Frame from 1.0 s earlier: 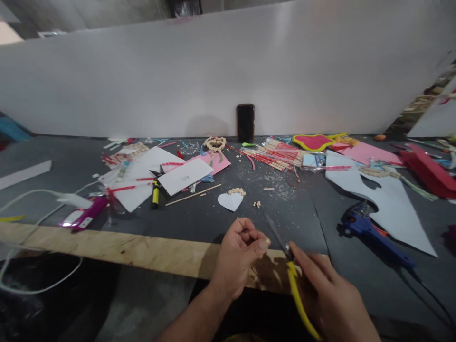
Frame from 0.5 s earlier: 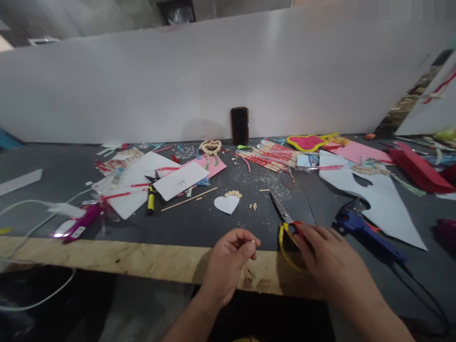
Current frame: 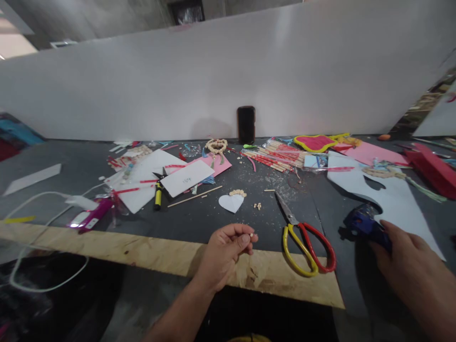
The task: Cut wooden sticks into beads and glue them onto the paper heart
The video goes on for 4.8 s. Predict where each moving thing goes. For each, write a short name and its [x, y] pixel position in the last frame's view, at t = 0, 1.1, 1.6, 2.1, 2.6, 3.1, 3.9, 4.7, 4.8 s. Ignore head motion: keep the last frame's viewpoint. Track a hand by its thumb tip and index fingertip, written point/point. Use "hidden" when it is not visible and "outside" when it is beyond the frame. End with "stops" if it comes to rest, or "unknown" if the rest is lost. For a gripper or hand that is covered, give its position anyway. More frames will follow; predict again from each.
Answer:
blue hot glue gun: [369, 229] [337, 242] [337, 245] [335, 252] [317, 259] [317, 258] [343, 218] [338, 226] [338, 226]
small wooden bead piece: [252, 235] hidden hidden [265, 211] [262, 227] [261, 229] [241, 224] [237, 230] [236, 230]
left hand: [253, 234]/[251, 232] [258, 212]/[257, 208] [256, 206]/[255, 207] [266, 212]/[263, 215] [266, 226]/[262, 230] [264, 227]/[262, 231] [242, 223]/[239, 228] [236, 229]/[237, 234] [235, 228]/[237, 234]
right hand: [370, 234]/[378, 221] [325, 253]/[317, 259] [324, 259]/[321, 268] [323, 266]/[313, 262] [310, 274]/[300, 274] [308, 276]/[299, 276] [339, 232]/[348, 204] [259, 205]/[264, 209] [260, 205]/[263, 209]

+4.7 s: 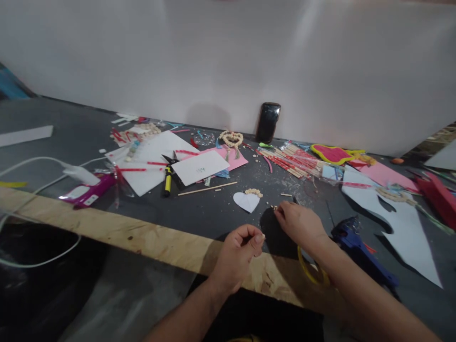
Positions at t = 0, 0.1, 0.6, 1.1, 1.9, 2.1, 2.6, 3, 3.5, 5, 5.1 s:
blue hot glue gun: [355, 244] [355, 244] [355, 244] [355, 244] [355, 244] [355, 244] [355, 244] [355, 244] [355, 244] [356, 277] [359, 279]
small wooden bead piece: [264, 236] [263, 235] [269, 238] [279, 249] [284, 251] [288, 256] [286, 249] [280, 250] stops
small wooden bead: [275, 208] [275, 208] [273, 243] [284, 251] hidden hidden hidden hidden hidden hidden hidden
left hand: [264, 234]/[261, 239] [263, 234]/[261, 239] [269, 238]/[266, 241] [281, 248]/[276, 251] [280, 249]/[281, 255] [285, 251]/[285, 257] [271, 243]/[275, 237] [265, 241]/[272, 238] [274, 242]/[278, 236] [306, 232]/[295, 227] [305, 234]/[295, 227]
right hand: [278, 210]/[282, 215] [279, 210]/[281, 215] [278, 248]/[273, 248] [288, 257]/[282, 256] [295, 261]/[290, 254] [295, 262]/[290, 259] [294, 251]/[288, 251] [289, 246]/[283, 251] [336, 254]/[328, 237] [358, 302]/[337, 285] [358, 304]/[336, 287]

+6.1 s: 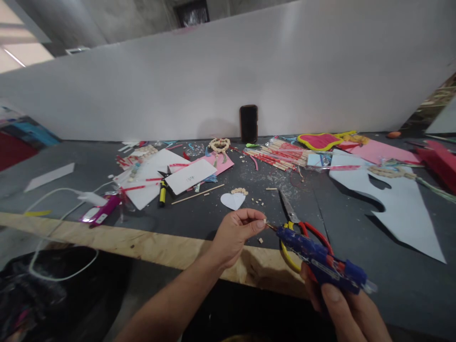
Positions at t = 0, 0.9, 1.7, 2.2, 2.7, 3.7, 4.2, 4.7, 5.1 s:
blue hot glue gun: [323, 259] [334, 227] [334, 227] [334, 227] [334, 227] [334, 227] [342, 232] [348, 226] [379, 245]
small wooden bead piece: [261, 240] [261, 240] [254, 245] [260, 248] [261, 250] [261, 239] [266, 233] stops
small wooden bead: [266, 220] [246, 236] [252, 246] hidden hidden hidden hidden hidden hidden
left hand: [268, 222]/[264, 217] [244, 235]/[244, 235] [251, 243]/[253, 243] [256, 247]/[258, 249] [258, 249]/[259, 250] [257, 239]/[260, 242] [264, 234]/[265, 231] [255, 205]/[256, 204] [264, 203]/[263, 205]
right hand: [323, 291]/[310, 275] [268, 243]/[268, 238] [261, 247]/[257, 246] [266, 251]/[260, 249] [268, 255]/[263, 249] [288, 253]/[287, 237] [338, 245]/[348, 226] [352, 236]/[355, 218] [360, 253]/[362, 237]

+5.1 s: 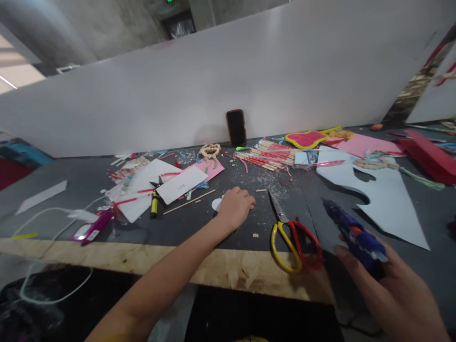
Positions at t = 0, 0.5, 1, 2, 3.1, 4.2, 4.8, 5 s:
blue hot glue gun: [358, 237] [318, 248] [306, 249] [332, 222] stops
small wooden bead piece: [255, 236] [255, 236] [255, 236] [255, 236] [247, 241] [253, 254] stops
small wooden bead: hidden [255, 220] [253, 224] [243, 227] [244, 239] hidden hidden hidden
left hand: [253, 205]/[253, 207] [255, 220]/[255, 219] [253, 224]/[253, 223] [242, 228]/[243, 228] [241, 241]/[245, 242] [246, 250]/[252, 253] [248, 252]/[253, 255] [247, 253]/[253, 256]
right hand: [341, 247]/[346, 230] [317, 269]/[304, 262] [304, 271]/[295, 269] [328, 238]/[334, 211] [254, 242]/[250, 239] [256, 258]/[252, 249] [258, 258]/[253, 251] [257, 259]/[251, 254]

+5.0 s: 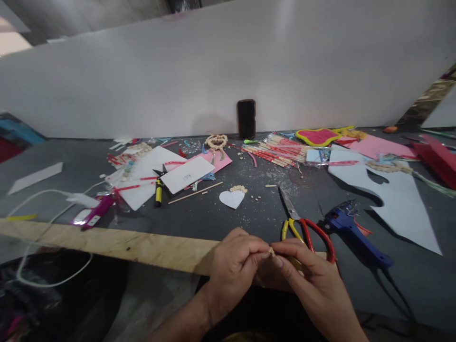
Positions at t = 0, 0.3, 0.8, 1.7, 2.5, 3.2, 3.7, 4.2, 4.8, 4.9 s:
blue hot glue gun: [348, 225] [348, 225] [348, 225] [347, 228] [388, 239] [325, 240] [321, 242] [321, 242] [322, 242] [340, 233]
small wooden bead piece: [272, 251] [272, 252] [261, 230] [258, 210] stops
small wooden bead: hidden hidden hidden hidden hidden [270, 206] [267, 210] [266, 211] [263, 207] [256, 207]
left hand: [265, 249]/[270, 253] [265, 248]/[271, 254] [257, 227]/[261, 231] [254, 210]/[262, 201] [262, 196]/[262, 200] [271, 204]/[269, 205] [267, 208]/[266, 209] [267, 208]/[266, 210] [264, 207]/[262, 208] [258, 206]/[256, 207]
right hand: [277, 257]/[269, 251] [278, 258]/[269, 251] [308, 246]/[306, 228] [349, 237]/[356, 221] [368, 246]/[358, 236] [321, 251]/[308, 232] [316, 251]/[303, 240] unknown

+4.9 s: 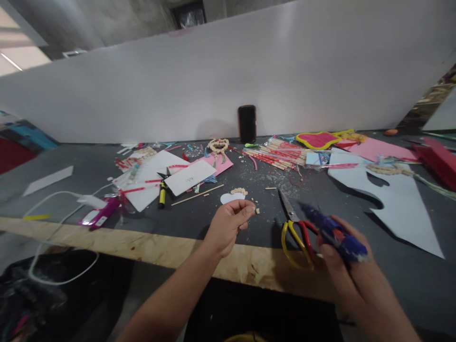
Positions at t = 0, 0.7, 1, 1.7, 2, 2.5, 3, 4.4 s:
blue hot glue gun: [336, 234] [343, 224] stops
small wooden bead piece: [258, 211] [258, 211] [261, 217] [272, 240] [272, 247] [274, 250] [275, 252] [275, 257]
small wooden bead: [254, 208] [242, 221] [237, 223] [262, 238] hidden hidden hidden hidden
left hand: [255, 207]/[254, 208] [241, 219]/[242, 221] [237, 221]/[238, 224] [260, 234]/[261, 237] [264, 241]/[265, 243] [270, 247]/[268, 245] [273, 251]/[267, 244] [275, 255]/[269, 240]
right hand: [323, 244]/[328, 217] [264, 213]/[270, 212] [257, 209]/[263, 212] [268, 245]/[269, 234] [272, 252]/[270, 243] [276, 254]/[271, 245] [277, 258]/[273, 247] [280, 262]/[272, 250]

